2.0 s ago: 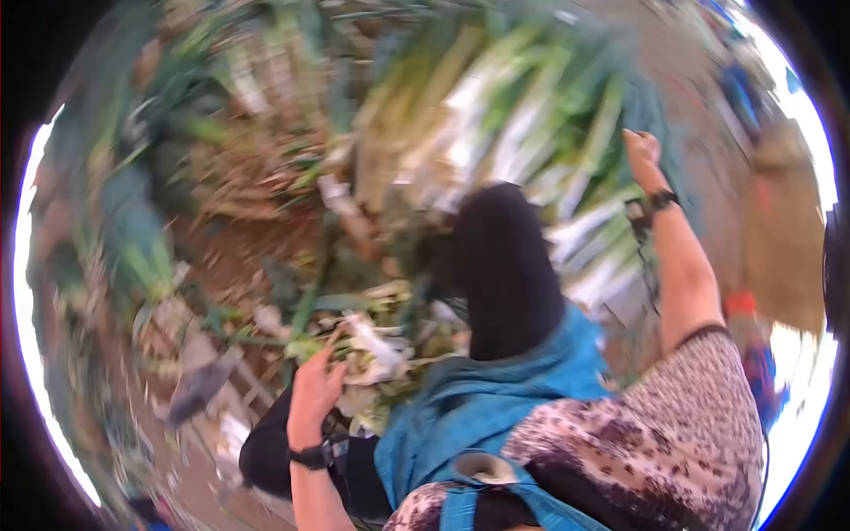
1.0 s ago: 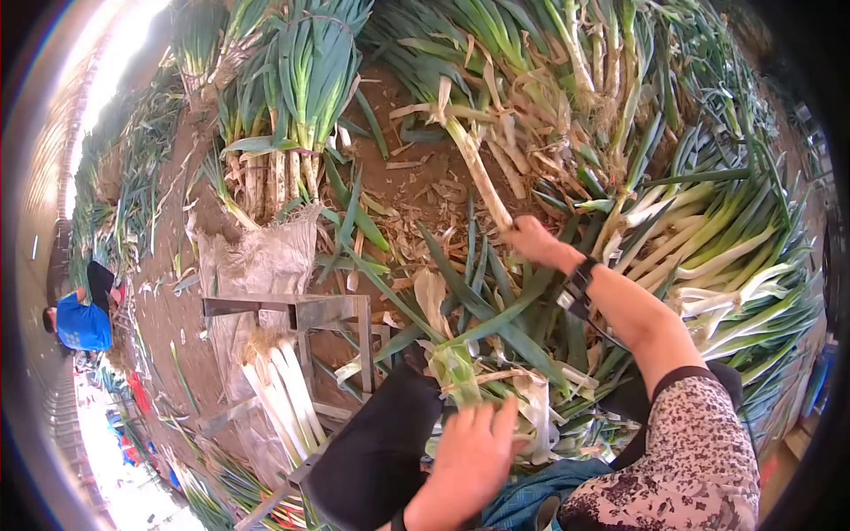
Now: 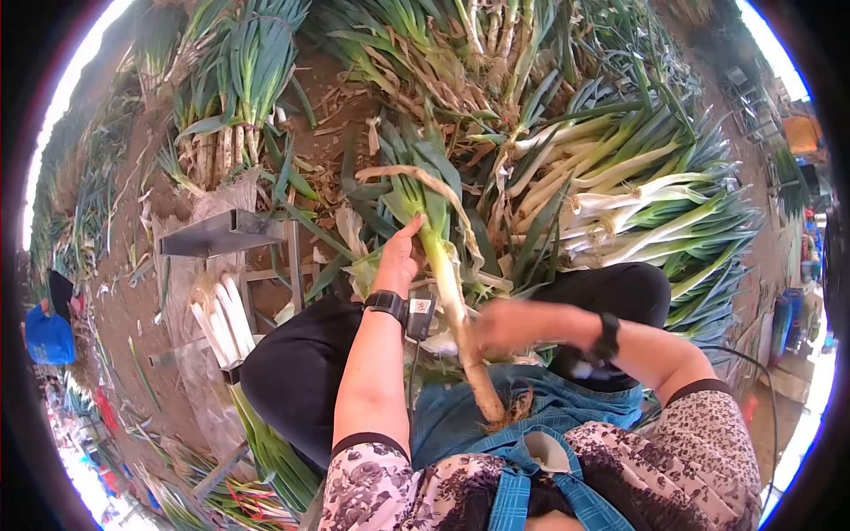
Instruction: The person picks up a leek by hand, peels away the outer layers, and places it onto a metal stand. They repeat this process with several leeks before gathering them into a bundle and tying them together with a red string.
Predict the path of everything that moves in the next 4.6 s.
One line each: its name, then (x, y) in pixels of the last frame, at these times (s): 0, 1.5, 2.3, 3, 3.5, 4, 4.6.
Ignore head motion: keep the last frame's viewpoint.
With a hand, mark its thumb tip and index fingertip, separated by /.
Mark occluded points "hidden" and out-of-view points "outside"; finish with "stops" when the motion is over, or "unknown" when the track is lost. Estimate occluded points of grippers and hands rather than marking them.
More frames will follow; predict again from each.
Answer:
leek with green leaves: (437, 250) (519, 202) (489, 228) (545, 215) (552, 210) (559, 191) (571, 217)
left hand: (416, 213)/(428, 215) (505, 226)/(519, 216) (497, 249)/(498, 242) (503, 306)/(514, 319) (535, 301)/(546, 270) (452, 401)/(451, 397) (527, 290)/(521, 282)
right hand: (465, 346)/(486, 343) (529, 134)/(519, 156) (497, 181)/(482, 158) (561, 134)/(542, 148) (555, 140)/(540, 137) (615, 116)/(599, 115) (609, 137)/(593, 137)

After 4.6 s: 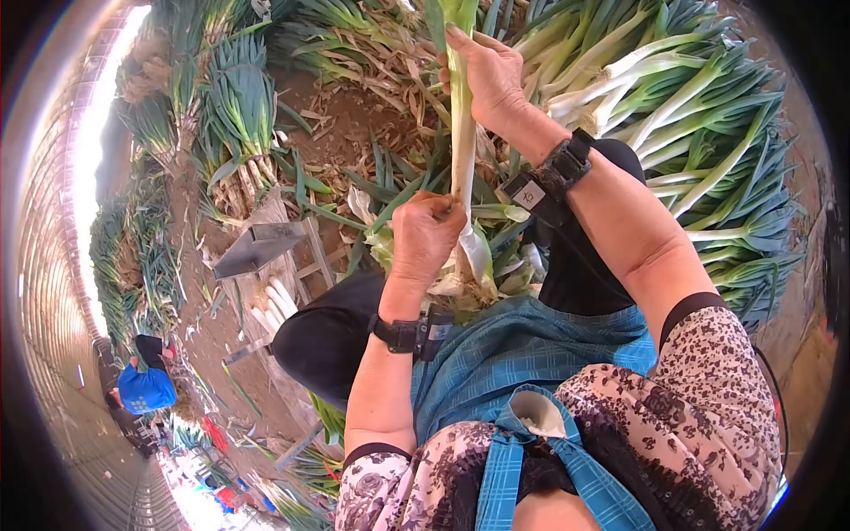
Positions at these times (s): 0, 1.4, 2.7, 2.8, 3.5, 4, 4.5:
leek with green leaves: (462, 122) (430, 119) (454, 124) (471, 115) (483, 130) (507, 103) (741, 209)
left hand: (456, 208)/(453, 202) (435, 207)/(442, 213) (487, 213)/(487, 200) (472, 198)/(501, 203) (435, 276)/(498, 293) (407, 360)/(429, 377) (455, 252)/(420, 233)
right hand: (452, 30)/(443, 40) (419, 65)/(403, 90) (437, 33)/(423, 44) (460, 23)/(447, 30) (485, 29)/(477, 37) outside (779, 176)/(779, 184)

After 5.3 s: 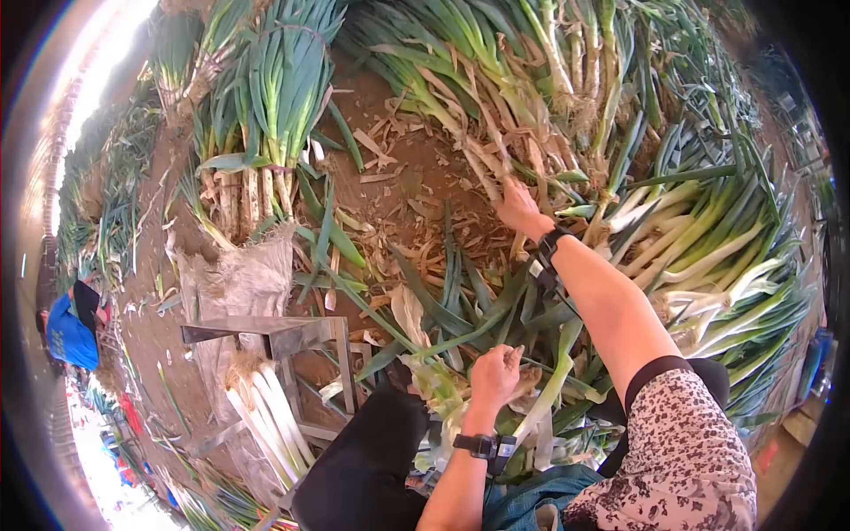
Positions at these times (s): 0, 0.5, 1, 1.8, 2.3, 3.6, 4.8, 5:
bunch of unpeeled leeks: (465, 86) (465, 86) (490, 101) (483, 109) (488, 114) (488, 216) (479, 198) (479, 198)
leek with green leaves: hidden hidden hidden hidden hidden hidden (554, 366) (586, 389)
left hand: (521, 348)/(511, 357) (515, 326)/(511, 330) (495, 279)/(496, 282) (498, 185)/(504, 190) (513, 181)/(505, 187) (498, 343)/(483, 334) (538, 361)/(551, 356) (576, 392)/(595, 389)
right hand: (495, 206)/(504, 190) (496, 211)/(510, 205) (551, 192)/(579, 167) (519, 192)/(527, 183) (523, 170)/(532, 181) (528, 342)/(534, 340) (577, 441)/(573, 446) (612, 413)/(617, 399)

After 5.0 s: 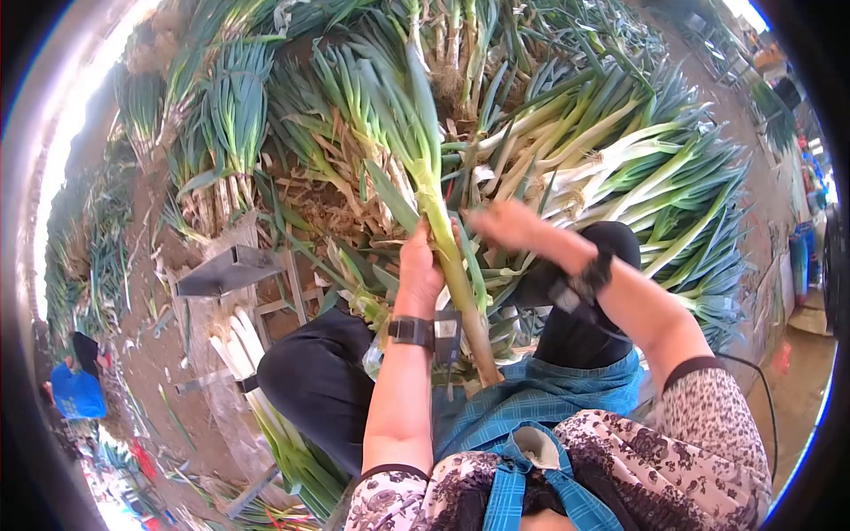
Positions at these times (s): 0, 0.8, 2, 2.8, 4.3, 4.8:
leek with green leaves: (433, 212) (502, 178) (463, 189) (470, 156) (454, 201) (414, 221)
left hand: (425, 215)/(444, 213) (501, 183)/(505, 178) (486, 251)/(456, 239) (488, 224)/(471, 226) (429, 197)/(425, 191) (392, 184)/(409, 174)
right hand: (470, 232)/(489, 237) (507, 133)/(499, 152) (476, 163)/(455, 158) (475, 154)/(467, 143) (461, 181)/(442, 173) (433, 231)/(420, 234)

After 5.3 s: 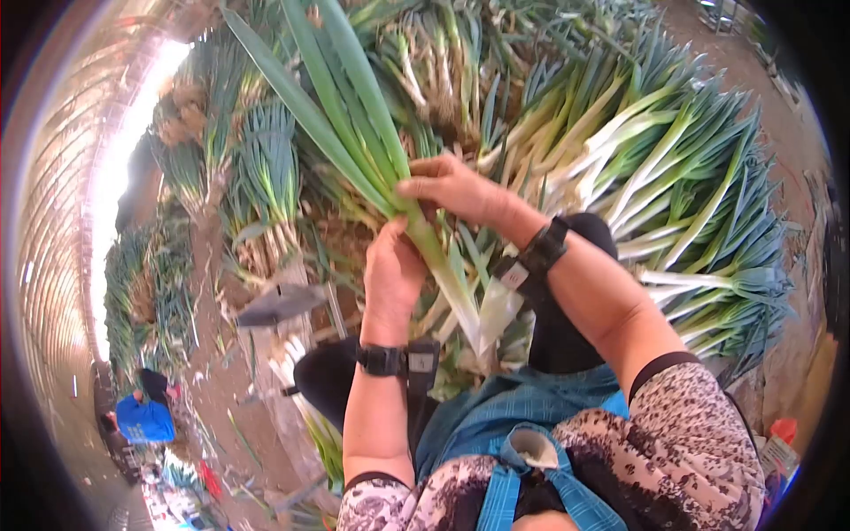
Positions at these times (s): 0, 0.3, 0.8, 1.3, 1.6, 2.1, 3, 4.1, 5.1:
leek with green leaves: (412, 219) (383, 120) (432, 199) (439, 183) (417, 201) (433, 192) (462, 191) (411, 224) (414, 190)
left hand: (399, 215)/(412, 201) (384, 136)/(395, 126) (452, 208)/(452, 195) (459, 218)/(444, 213) (427, 223)/(424, 235) (415, 297)/(408, 295) (454, 234)/(455, 227) (426, 238)/(436, 236) (449, 309)/(440, 304)
right hand: (403, 177)/(397, 187) (369, 92)/(366, 90) (413, 193)/(416, 183) (425, 181)/(433, 168) (402, 208)/(418, 186) (418, 170)/(412, 171) (463, 126)/(440, 141) (393, 216)/(383, 216) (398, 182)/(387, 181)

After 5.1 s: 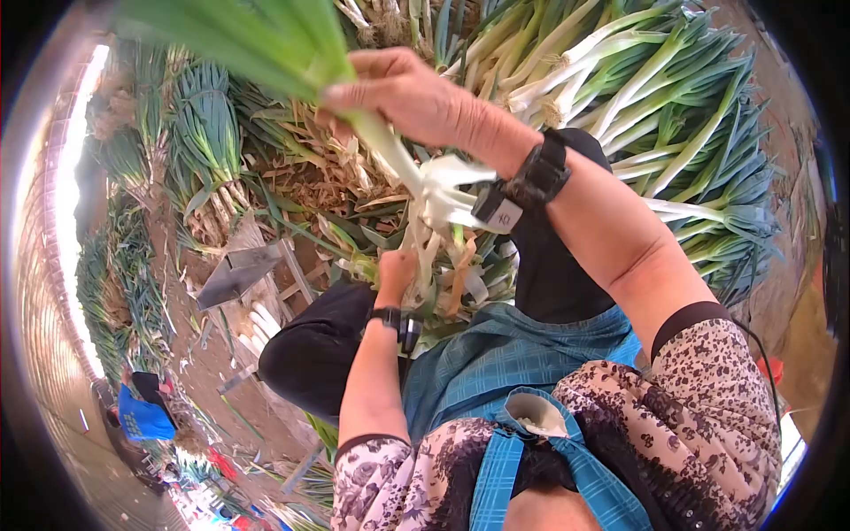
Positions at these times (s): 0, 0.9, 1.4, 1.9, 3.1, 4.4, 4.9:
leek with green leaves: (359, 117) (439, 79) (479, 83) (487, 90) (521, 70) hidden hidden
left hand: (418, 248)/(407, 243) (458, 228)/(446, 197) (453, 246)/(435, 247) (459, 241)/(449, 228) (424, 276)/(401, 245) (479, 287)/(456, 284) (422, 239)/(412, 244)
right hand: (325, 105)/(312, 107) (413, 5)/(410, 15) outside/(463, 9) (479, 2)/(480, 16) outside (369, 91)/(378, 95) (358, 173)/(369, 170)

